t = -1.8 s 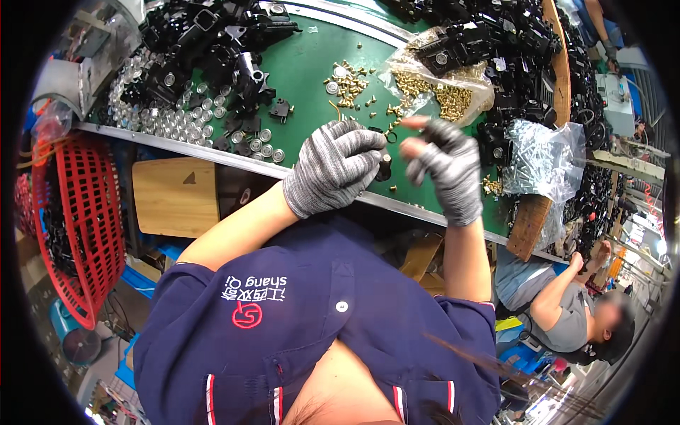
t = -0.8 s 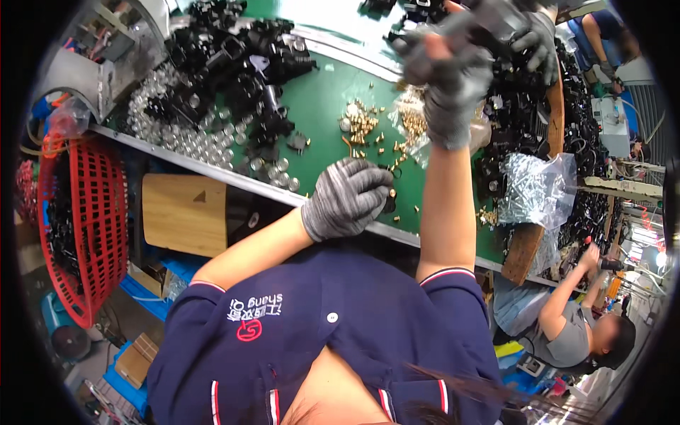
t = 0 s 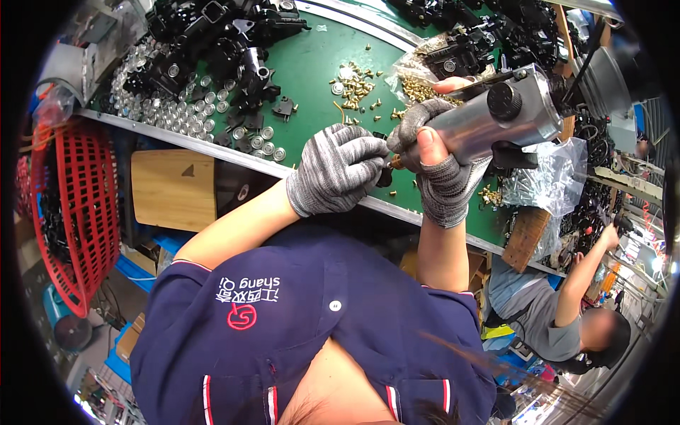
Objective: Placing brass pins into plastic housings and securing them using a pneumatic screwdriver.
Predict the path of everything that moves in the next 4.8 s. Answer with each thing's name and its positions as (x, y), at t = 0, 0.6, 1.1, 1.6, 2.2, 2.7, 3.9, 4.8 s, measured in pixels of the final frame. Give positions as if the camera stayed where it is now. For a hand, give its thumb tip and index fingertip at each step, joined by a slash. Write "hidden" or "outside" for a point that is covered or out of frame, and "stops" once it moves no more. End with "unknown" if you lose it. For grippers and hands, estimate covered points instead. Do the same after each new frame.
silver pneumatic screwdriver: (489, 119) (494, 122) (492, 135) (514, 74) stops
black housing: (381, 170) (381, 170) (380, 176) (414, 109) hidden hidden hidden hidden
black housing: hidden hidden hidden hidden (285, 93) (371, 162) (353, 166) (359, 174)
left hand: (373, 173)/(379, 166) (372, 172)/(378, 167) (374, 172)/(381, 167) (282, 107)/(284, 90) (289, 82)/(291, 53) (353, 176)/(364, 146) (285, 82)/(285, 52) (362, 152)/(370, 135)
right hand: (413, 126)/(448, 79) (440, 151)/(433, 87) (410, 151)/(427, 95) (410, 122)/(426, 104) (339, 125)/(354, 73) (362, 178)/(386, 132) (390, 118)/(396, 108) (380, 164)/(377, 162)

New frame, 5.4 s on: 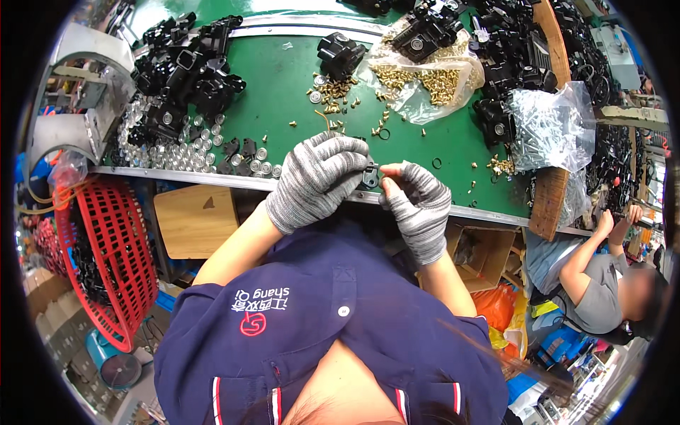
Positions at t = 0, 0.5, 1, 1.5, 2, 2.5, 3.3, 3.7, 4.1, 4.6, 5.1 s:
silver pneumatic screwdriver: (450, 25) (450, 25) (450, 25) (476, 98) (462, 119) (456, 107) hidden hidden (486, 24) stops
black housing: (340, 55) (340, 55) (340, 55) (340, 55) (340, 55) (340, 55) (347, 48) (356, 125) (368, 162) stops
left hand: (356, 176)/(364, 165) (357, 179)/(364, 169) (361, 175)/(364, 170) (359, 176)/(362, 172) (360, 178)/(362, 174) (358, 173)/(360, 168) (358, 66)/(344, 29) (342, 155)/(325, 95) (339, 180)/(350, 144) (257, 140)/(261, 113) (258, 135)/(268, 116)
right hand: (384, 181)/(382, 175) (377, 166)/(375, 164) (406, 124)/(419, 97) (375, 113)/(409, 47) (376, 141)/(405, 79) (380, 132)/(398, 60) outside (342, 155)/(343, 111) (363, 171)/(369, 123) (397, 101)/(405, 89) (396, 83)/(401, 77)

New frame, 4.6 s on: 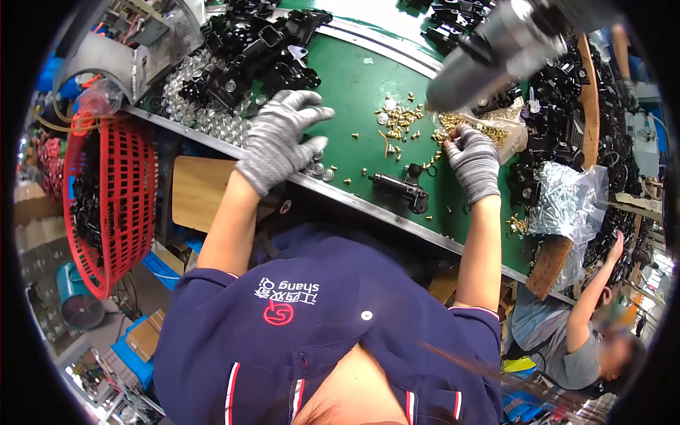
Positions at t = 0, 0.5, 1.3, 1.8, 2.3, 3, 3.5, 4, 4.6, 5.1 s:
silver pneumatic screwdriver: (494, 55) (494, 55) (494, 55) (494, 55) (494, 55) (494, 55) (494, 55) (505, 25) outside (539, 155)
black housing: (404, 189) (404, 189) (408, 197) (402, 194) (400, 191) (400, 188) (405, 192) (410, 189) (422, 192) (416, 196)
left hand: (315, 139)/(329, 115) (315, 134)/(330, 119) (404, 196)/(417, 193) (396, 202)/(410, 196) (399, 209)/(411, 198) (403, 194)/(415, 184) (402, 190)/(411, 187) (404, 194)/(413, 189) (410, 197)/(415, 193) (405, 196)/(409, 192)
right hand: (444, 141)/(453, 133) (449, 126)/(455, 122) (445, 192)/(440, 184) (406, 210)/(421, 200) (410, 205)/(420, 199) (413, 206)/(419, 199) (436, 185)/(430, 186) (421, 184)/(418, 181) outside (484, 141)/(493, 98)

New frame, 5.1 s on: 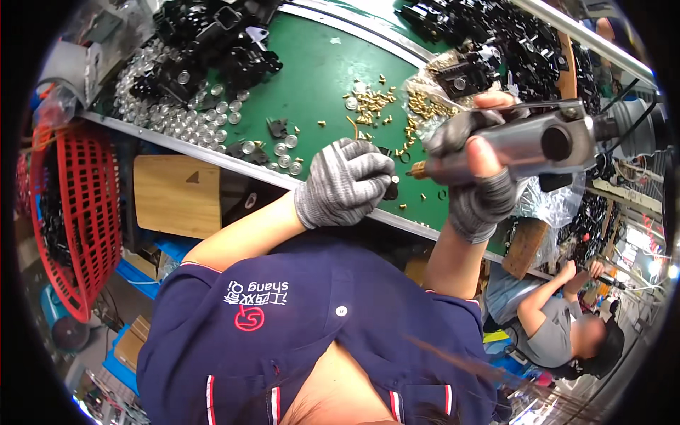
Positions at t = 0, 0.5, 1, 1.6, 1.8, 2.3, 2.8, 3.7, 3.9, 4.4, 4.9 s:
silver pneumatic screwdriver: (521, 147) (499, 148) (501, 154) (502, 84) stops
black housing: (388, 183) (389, 186) (390, 188) (377, 178) (407, 158) hidden hidden hidden hidden hidden hidden
black housing: hidden hidden hidden hidden hidden (319, 98) (379, 187) (373, 186) (373, 186) (373, 186) (382, 196)
small black cover plate: (277, 129) (277, 129) (277, 129) (277, 129) (277, 129) (277, 129) (277, 129) (288, 111) (290, 107) (293, 106) (392, 197)
left hand: (380, 187)/(384, 184) (380, 192)/(386, 186) (379, 192)/(386, 186) (304, 110)/(316, 80) (266, 79)/(282, 47) (331, 116)/(340, 54) (354, 194)/(379, 164) (284, 110)/(294, 97) (285, 96)/(291, 84) (296, 118)/(299, 105) (372, 198)/(388, 189)
right hand: (478, 142)/(485, 92) (441, 151)/(458, 104) (445, 157)/(459, 113) (375, 191)/(398, 139) (401, 167)/(413, 131) (443, 105)/(451, 55) (370, 200)/(386, 176) (403, 141)/(407, 136) (407, 144)/(409, 140) (412, 171)/(412, 163) (382, 209)/(397, 189)

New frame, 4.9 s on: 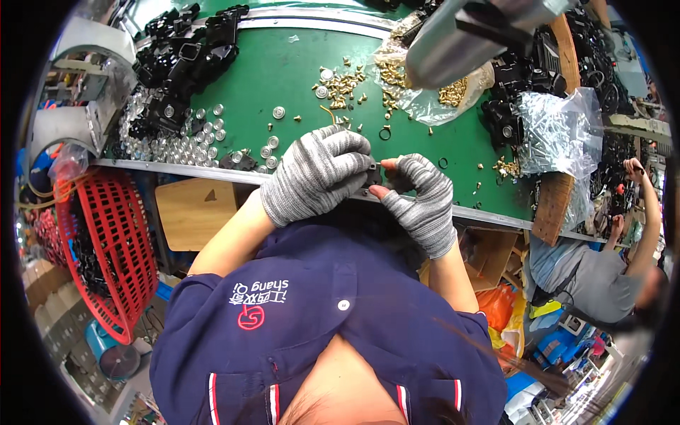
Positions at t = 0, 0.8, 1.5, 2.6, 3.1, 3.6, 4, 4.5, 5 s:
silver pneumatic screwdriver: (473, 37) hidden hidden (466, 101) (455, 107) (449, 32) stops
black housing: (368, 175) (366, 171) (371, 172) (372, 175) (369, 183) (352, 171) (460, 27) hidden hidden
black housing: hidden hidden hidden hidden hidden hidden (217, 49) (288, 75) (370, 167)
left hand: (358, 180)/(368, 166) (364, 178)/(364, 169) (364, 177)/(370, 168) (362, 179)/(366, 171) (364, 179)/(366, 172) (336, 165)/(338, 145) (223, 63)/(219, 37) (262, 78)/(272, 55) (353, 175)/(362, 136)
right hand: (373, 189)/(385, 165) (375, 166)/(374, 158) outside (378, 151)/(378, 85) (379, 186)/(362, 119) (355, 143)/(378, 82) (446, 44)/(455, 19) (327, 111)/(316, 49) (376, 154)/(381, 149)

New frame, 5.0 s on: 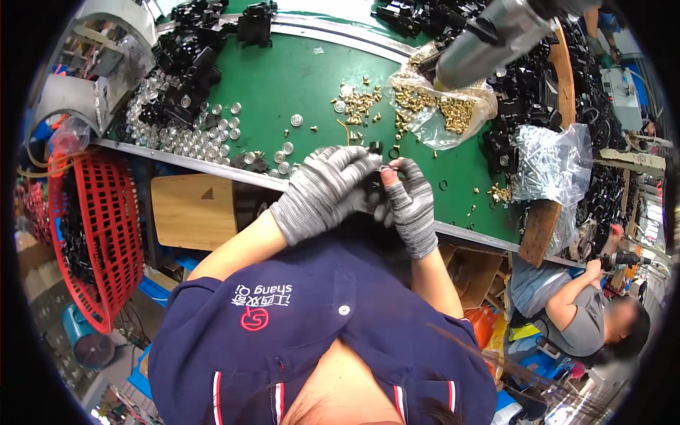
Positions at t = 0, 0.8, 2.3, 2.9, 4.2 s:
left hand: (362, 189)/(375, 154) (256, 164)/(268, 146) (358, 174)/(364, 162) (364, 194)/(370, 177) (358, 189)/(364, 183)
right hand: (385, 171)/(389, 167) (385, 113)/(386, 107) (388, 183)/(394, 172) (381, 182)/(386, 170) (386, 190)/(390, 178)

